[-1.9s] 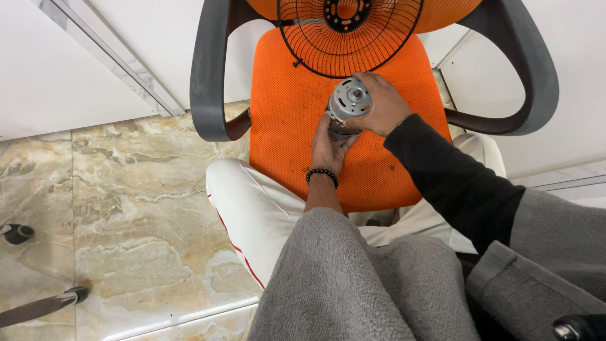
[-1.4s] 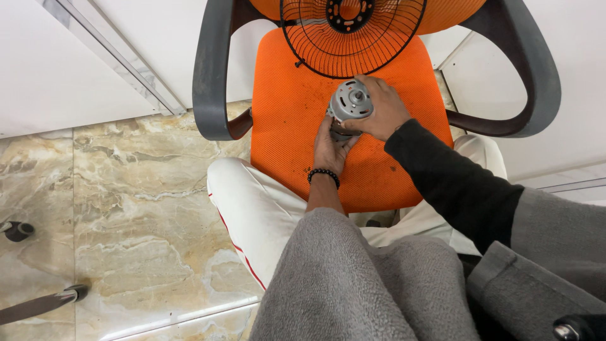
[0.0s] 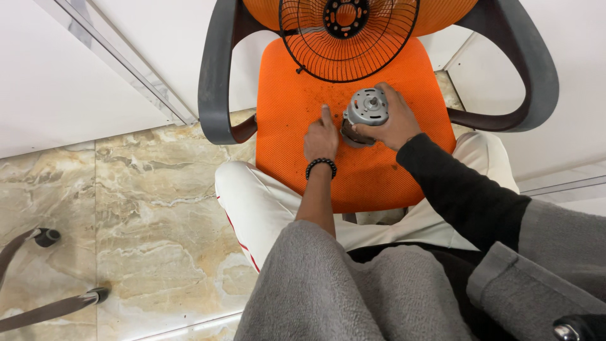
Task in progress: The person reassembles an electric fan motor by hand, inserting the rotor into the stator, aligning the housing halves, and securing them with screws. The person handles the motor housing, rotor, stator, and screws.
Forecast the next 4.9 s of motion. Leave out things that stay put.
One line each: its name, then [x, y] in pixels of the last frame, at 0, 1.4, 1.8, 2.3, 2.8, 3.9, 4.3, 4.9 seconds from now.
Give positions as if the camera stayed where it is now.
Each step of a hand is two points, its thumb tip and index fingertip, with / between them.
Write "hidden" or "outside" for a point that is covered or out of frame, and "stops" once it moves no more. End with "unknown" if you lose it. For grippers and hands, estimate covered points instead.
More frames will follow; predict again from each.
silver electric fan motor: [365, 116] [378, 123] [374, 121] [374, 130] [370, 126] stops
left hand: [328, 107]/[332, 132] [376, 106]/[369, 107] [377, 107]/[367, 106] [380, 117]/[363, 105] [344, 114]/[344, 118] [336, 124]/[341, 134] [346, 131]/[347, 132] [350, 136]/[348, 124]
right hand: [356, 130]/[382, 85] [391, 102]/[378, 104] [390, 104]/[376, 107] [389, 117]/[381, 116] [399, 117]/[386, 116] [365, 135]/[389, 102] [367, 136]/[387, 98] [368, 144]/[387, 102]

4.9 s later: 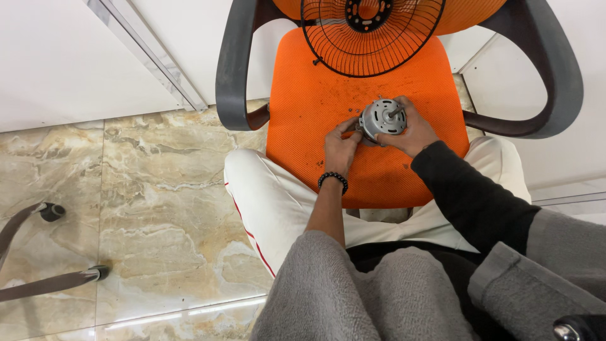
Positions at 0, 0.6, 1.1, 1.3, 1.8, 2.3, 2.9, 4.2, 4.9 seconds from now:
left hand: [360, 131]/[359, 119] [357, 137]/[353, 127] [351, 126]/[347, 125] [358, 125]/[355, 126] [356, 122]/[357, 127] [358, 125]/[357, 125] [356, 121]/[358, 126] [378, 128]/[356, 124] [353, 120]/[358, 125]
right hand: [378, 139]/[399, 99] [379, 142]/[391, 98] [375, 145]/[388, 95] [377, 140]/[387, 98] [396, 116]/[395, 113] [399, 112]/[399, 113] [399, 112]/[396, 108] [372, 140]/[390, 97] [367, 139]/[393, 96]

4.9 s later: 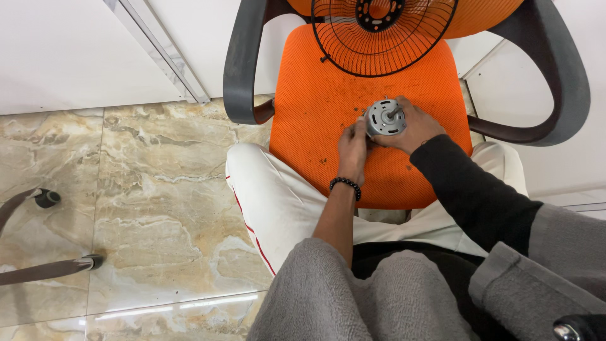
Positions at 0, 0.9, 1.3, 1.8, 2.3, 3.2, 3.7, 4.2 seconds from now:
left hand: [361, 120]/[365, 126] [361, 128]/[362, 129] [365, 130]/[360, 131] [368, 137]/[364, 136] [365, 142]/[361, 139] [366, 141]/[361, 138] [366, 142]/[362, 138] [366, 143]/[361, 125]
right hand: [374, 140]/[401, 99] [384, 125]/[400, 102] [415, 115]/[406, 114] [413, 113]/[404, 115] [406, 113]/[398, 117] [409, 115]/[401, 117] [407, 114]/[400, 118] [404, 115]/[396, 119]

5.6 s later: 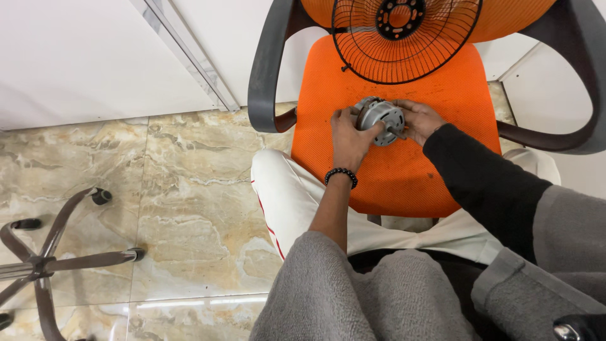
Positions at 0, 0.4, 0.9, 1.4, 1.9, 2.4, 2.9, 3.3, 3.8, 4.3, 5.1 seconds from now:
left hand: [383, 124]/[359, 113] [387, 143]/[355, 113] [380, 129]/[361, 121] [369, 115]/[356, 109] [366, 112]/[357, 110] [367, 113]/[354, 112] [365, 115]/[353, 117] [364, 114]/[361, 119] [376, 119]/[365, 118] [380, 126]/[369, 121] [381, 128]/[366, 121]
right hand: [398, 111]/[390, 104] [396, 124]/[389, 113] [371, 141]/[393, 107] [367, 141]/[392, 106] [369, 143]/[387, 107] [369, 142]/[384, 107] [369, 140]/[383, 104] [369, 147]/[386, 106] [367, 156]/[391, 115] [370, 156]/[391, 118] [379, 153]/[396, 116]

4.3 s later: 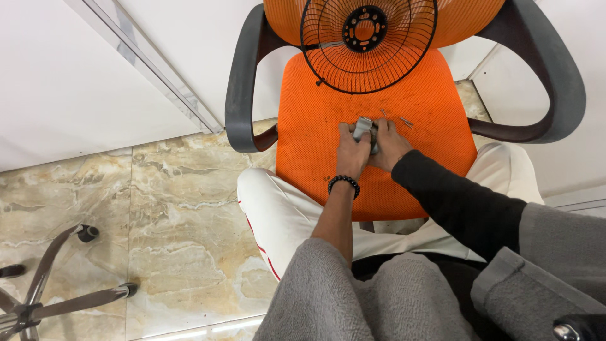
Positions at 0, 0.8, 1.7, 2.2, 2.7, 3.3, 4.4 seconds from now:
left hand: [367, 132]/[356, 129] [369, 135]/[354, 129] [375, 137]/[352, 131] [369, 133]/[334, 118] [371, 140]/[333, 116] [373, 137]/[351, 119] [377, 145]/[356, 129]
right hand: [360, 163]/[378, 124] [369, 159]/[382, 122] [371, 155]/[379, 119] [366, 152]/[361, 113] [365, 158]/[370, 116] [357, 161]/[358, 131] [361, 165]/[359, 131]

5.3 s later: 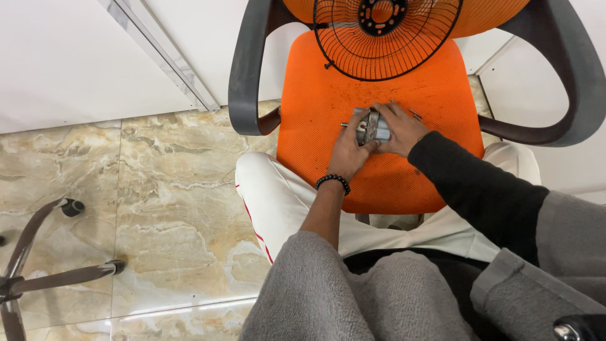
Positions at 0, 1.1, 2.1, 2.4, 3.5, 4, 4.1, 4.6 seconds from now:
silver electric fan motor: [371, 128] [388, 137] [381, 139] [378, 141] [381, 141] [381, 142] [381, 142] [377, 138]
left hand: [378, 145]/[367, 112] [374, 136]/[365, 127] [371, 135]/[362, 136] [361, 126]/[356, 138] [369, 124]/[358, 133] [365, 125]/[356, 133] [367, 124]/[356, 133] [364, 118]/[355, 120]
right hand: [371, 153]/[374, 104] [400, 114]/[396, 115] [386, 119]/[384, 120] [381, 124]/[378, 123] [390, 122]/[384, 122] [387, 123]/[381, 128] [388, 122]/[381, 128] [394, 114]/[386, 121]

